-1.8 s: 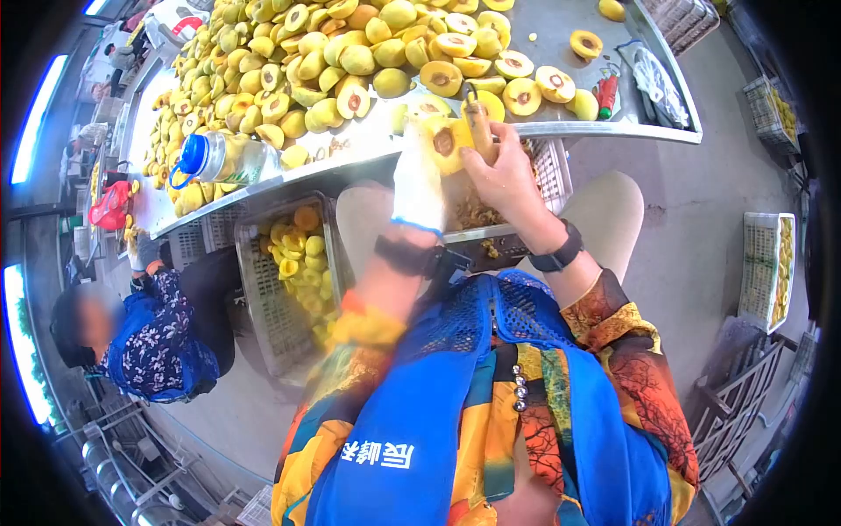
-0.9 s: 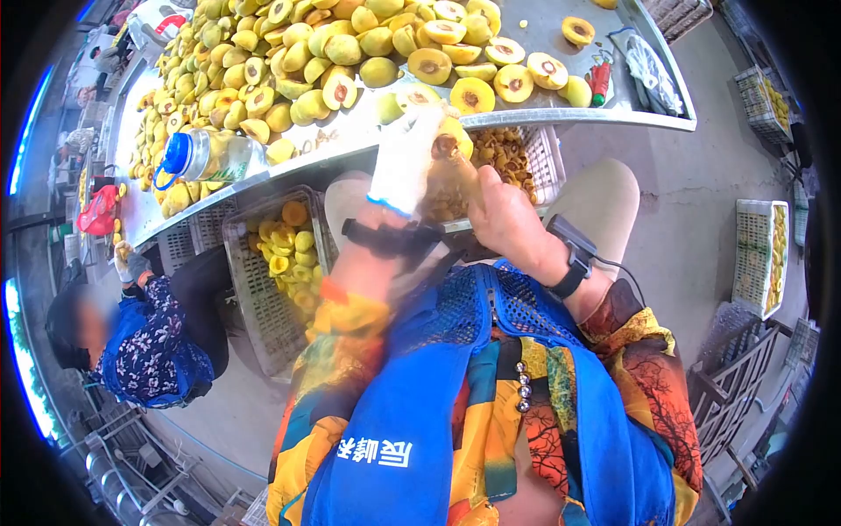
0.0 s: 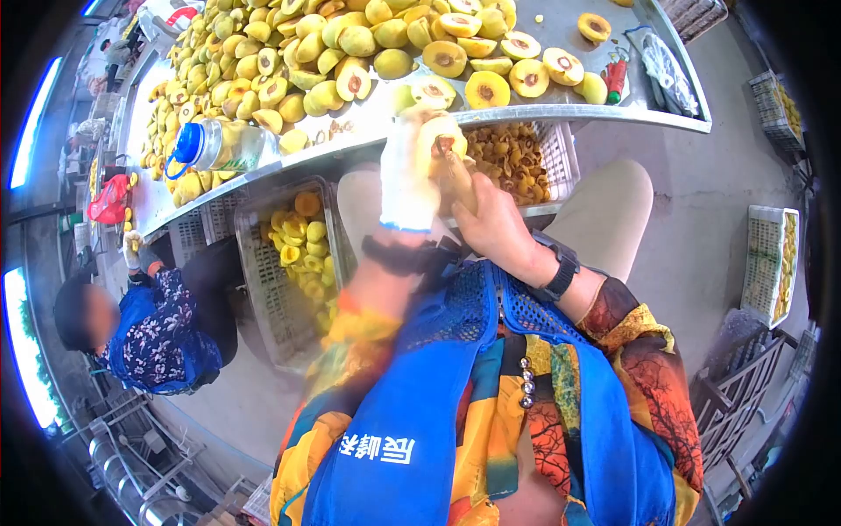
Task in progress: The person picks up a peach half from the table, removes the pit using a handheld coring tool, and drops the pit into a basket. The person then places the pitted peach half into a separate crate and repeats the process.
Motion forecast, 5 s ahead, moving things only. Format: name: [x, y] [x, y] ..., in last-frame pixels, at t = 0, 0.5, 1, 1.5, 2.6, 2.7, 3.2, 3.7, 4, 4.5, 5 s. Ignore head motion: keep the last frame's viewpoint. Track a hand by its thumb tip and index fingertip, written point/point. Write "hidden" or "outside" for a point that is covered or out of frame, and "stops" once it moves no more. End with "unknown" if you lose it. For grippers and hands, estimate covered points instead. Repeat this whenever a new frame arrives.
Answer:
wooden-handled coring tool: [459, 178] [467, 186] [462, 183] [481, 177] [491, 89] [485, 96] [455, 143] [480, 155] [465, 171] [472, 169] [462, 187]
yellow peach half: [444, 141] [457, 146] [459, 147] [312, 176] hidden hidden hidden hidden hidden hidden hidden
yellow peach half: [432, 92] [432, 92] [432, 92] [432, 92] [447, 110] [442, 124] [437, 136] [432, 147] [444, 145] [454, 144] [456, 159]
left hand: [428, 126]/[437, 115] [439, 118]/[454, 124] [434, 115]/[453, 118] [307, 154]/[295, 154] [426, 103]/[428, 94] [398, 102]/[432, 107] [442, 139]/[447, 128] [398, 125]/[420, 117] [418, 127]/[434, 119] [427, 123]/[445, 119] [460, 115]/[471, 143]
right hand: [461, 204]/[470, 193] [462, 203]/[462, 195] [459, 216]/[456, 210] [478, 196]/[485, 194] [466, 115]/[477, 99] [465, 123]/[471, 108] [465, 167]/[469, 147] [468, 175]/[489, 165] [468, 192]/[481, 181] [477, 196]/[489, 187] [473, 213]/[477, 202]

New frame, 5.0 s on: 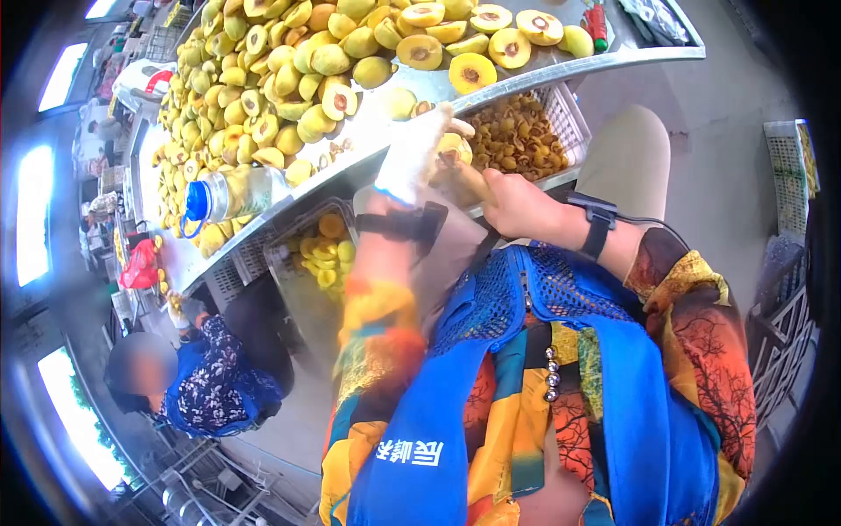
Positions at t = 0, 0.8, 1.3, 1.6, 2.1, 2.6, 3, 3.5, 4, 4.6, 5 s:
wooden-handled coring tool: [468, 178] [472, 185] [476, 190] [467, 189] [478, 178] [485, 182] [489, 183] [499, 157] [478, 161] [477, 175] [466, 184]
yellow peach half: [453, 151] [461, 147] [456, 153] [459, 152] [384, 179] hidden hidden hidden hidden hidden hidden
yellow peach half: [399, 104] [399, 104] [399, 104] [399, 104] [399, 104] [398, 96] [388, 113] [420, 130] [458, 132] [455, 144] [455, 151]
left hand: [445, 106]/[465, 131] [435, 121]/[450, 122] [431, 120]/[451, 126] [426, 119]/[449, 127] [348, 159]/[373, 158] [399, 95]/[377, 95] [401, 94]/[376, 92] [371, 115]/[416, 101] [412, 114]/[449, 105] [404, 112]/[455, 123] [395, 122]/[444, 127]
right hand: [485, 201]/[487, 189] [469, 213]/[473, 210] [474, 204]/[477, 201] [474, 226]/[471, 220] [476, 198]/[480, 187] [493, 204]/[486, 179] [502, 207]/[506, 198] [513, 185]/[499, 142] [501, 185]/[492, 162] [496, 195]/[461, 165] [477, 218]/[469, 216]

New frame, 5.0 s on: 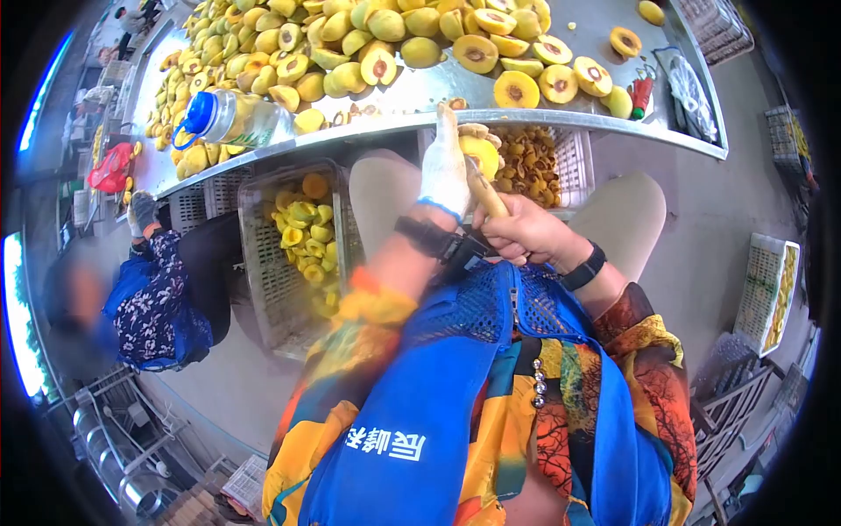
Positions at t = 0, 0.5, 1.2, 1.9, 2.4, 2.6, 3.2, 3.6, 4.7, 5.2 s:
wooden-handled coring tool: [484, 191] [496, 183] [519, 122] [481, 178] [481, 174] [483, 179] [475, 191] [480, 193] [476, 183] [517, 161]
yellow peach half: [378, 67] [378, 67] [475, 128] [451, 147] [465, 146] [470, 151] [468, 152] [474, 151] [466, 145] hidden
left hand: [440, 108]/[482, 131] [308, 106]/[285, 106] [476, 110]/[477, 106] [404, 113]/[455, 121] [421, 113]/[469, 125] [443, 109]/[479, 135] [458, 118]/[474, 129] [456, 114]/[475, 135] [420, 107]/[452, 109] [418, 95]/[406, 78]
right hand: [483, 226]/[475, 221] [504, 202]/[490, 172] [488, 140]/[492, 131] [478, 202]/[493, 190] [482, 202]/[495, 189] [495, 210]/[499, 197] [460, 213]/[467, 211] [475, 224]/[472, 215] [464, 218]/[458, 207] [512, 183]/[516, 172]

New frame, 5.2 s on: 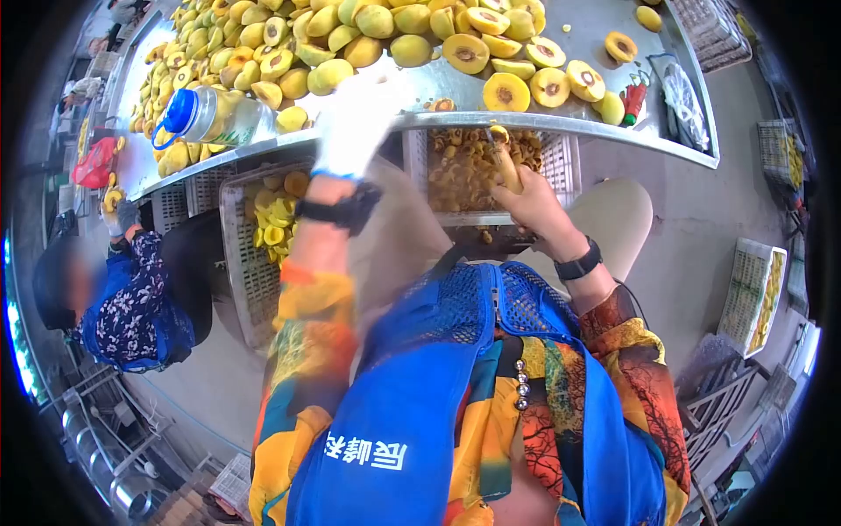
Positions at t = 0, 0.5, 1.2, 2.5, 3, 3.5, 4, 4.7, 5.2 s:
wooden-handled coring tool: [505, 166] [530, 185] [511, 167] [484, 194] [486, 205] [485, 206] [501, 192] [547, 143] [504, 133]
yellow peach half: [506, 93] [499, 82] [439, 153] [465, 166] [471, 174] [483, 163] [295, 125] hidden hidden
yellow peach half: [465, 53] [465, 53] [465, 53] [465, 53] [465, 53] [465, 53] [465, 53] [474, 62] [467, 138]
left hand: [405, 97]/[393, 79] [501, 74]/[484, 58] [417, 130]/[436, 123] [430, 123]/[470, 134] [457, 102]/[496, 146] [469, 126]/[484, 136] [313, 131]/[291, 126] [497, 71]/[466, 54] [434, 114]/[460, 107]
right hand: [498, 189]/[503, 177] [521, 206]/[530, 184] [497, 190]/[516, 174] [486, 219]/[502, 212] [493, 229]/[483, 192] [470, 233]/[470, 235] [500, 213]/[512, 201] [527, 161]/[549, 134] [487, 157]/[508, 134]

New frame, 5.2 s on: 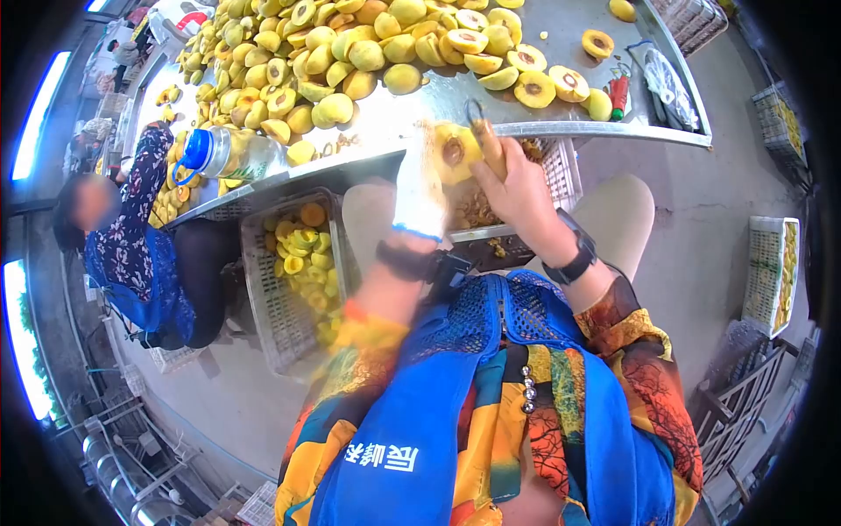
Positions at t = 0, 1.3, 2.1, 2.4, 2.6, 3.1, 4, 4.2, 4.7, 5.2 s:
wooden-handled coring tool: [488, 142] [481, 206] [476, 203] [475, 205] [465, 199] [447, 209] [467, 193] [440, 180] [468, 187] [469, 208]
yellow peach half: [455, 151] [469, 171] [475, 172] [471, 169] [458, 163] [421, 157] hidden hidden hidden hidden
yellow peach half: [336, 108] [336, 108] [336, 108] [336, 108] [336, 108] [336, 108] [352, 110] [390, 144] [449, 154] [457, 168]
left hand: [421, 133]/[446, 124] [471, 130]/[486, 154] [466, 145]/[475, 144] [457, 137]/[466, 143] [433, 136]/[449, 136] [392, 136]/[422, 135] [337, 102]/[348, 85] [370, 156]/[381, 115] [431, 149]/[438, 131] [444, 146]/[454, 141]
right hand: [474, 166]/[492, 143] [485, 226]/[491, 212] [470, 240]/[466, 237] [472, 242]/[465, 234] [464, 236]/[456, 227] [449, 252]/[441, 243] [462, 215]/[470, 199] [441, 204]/[451, 189] [468, 210]/[481, 194] [474, 225]/[474, 205]

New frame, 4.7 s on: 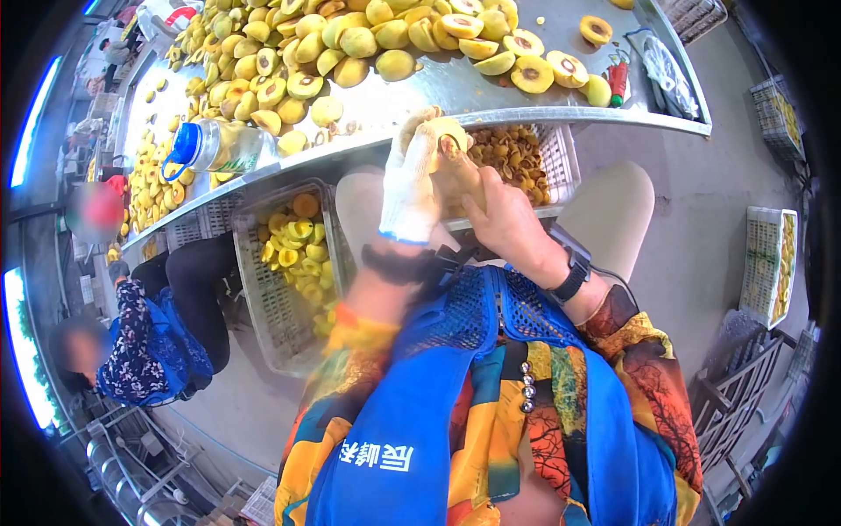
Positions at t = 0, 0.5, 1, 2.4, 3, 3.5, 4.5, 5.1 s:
wooden-handled coring tool: [465, 174] [466, 195] [473, 199] [467, 192] [431, 174] [444, 177] [453, 195] [459, 200]
yellow peach half: [445, 139] [454, 154] [461, 157] [286, 147] hidden hidden hidden hidden
yellow peach half: [326, 110] [326, 110] [326, 110] [326, 110] [363, 132] [430, 141] [436, 157] [451, 163]
left hand: [426, 134]/[433, 116] [440, 131]/[450, 126] [456, 135]/[462, 132] [298, 146]/[282, 141] [332, 113]/[363, 104] [395, 129]/[424, 122] [418, 128]/[437, 133] [430, 132]/[450, 137]
right hand: [466, 197]/[479, 181] [472, 212]/[471, 192] [472, 236]/[464, 230] [464, 218]/[477, 214] [431, 196]/[439, 171] [448, 202]/[464, 187] [454, 218]/[453, 210] [456, 233]/[453, 228]

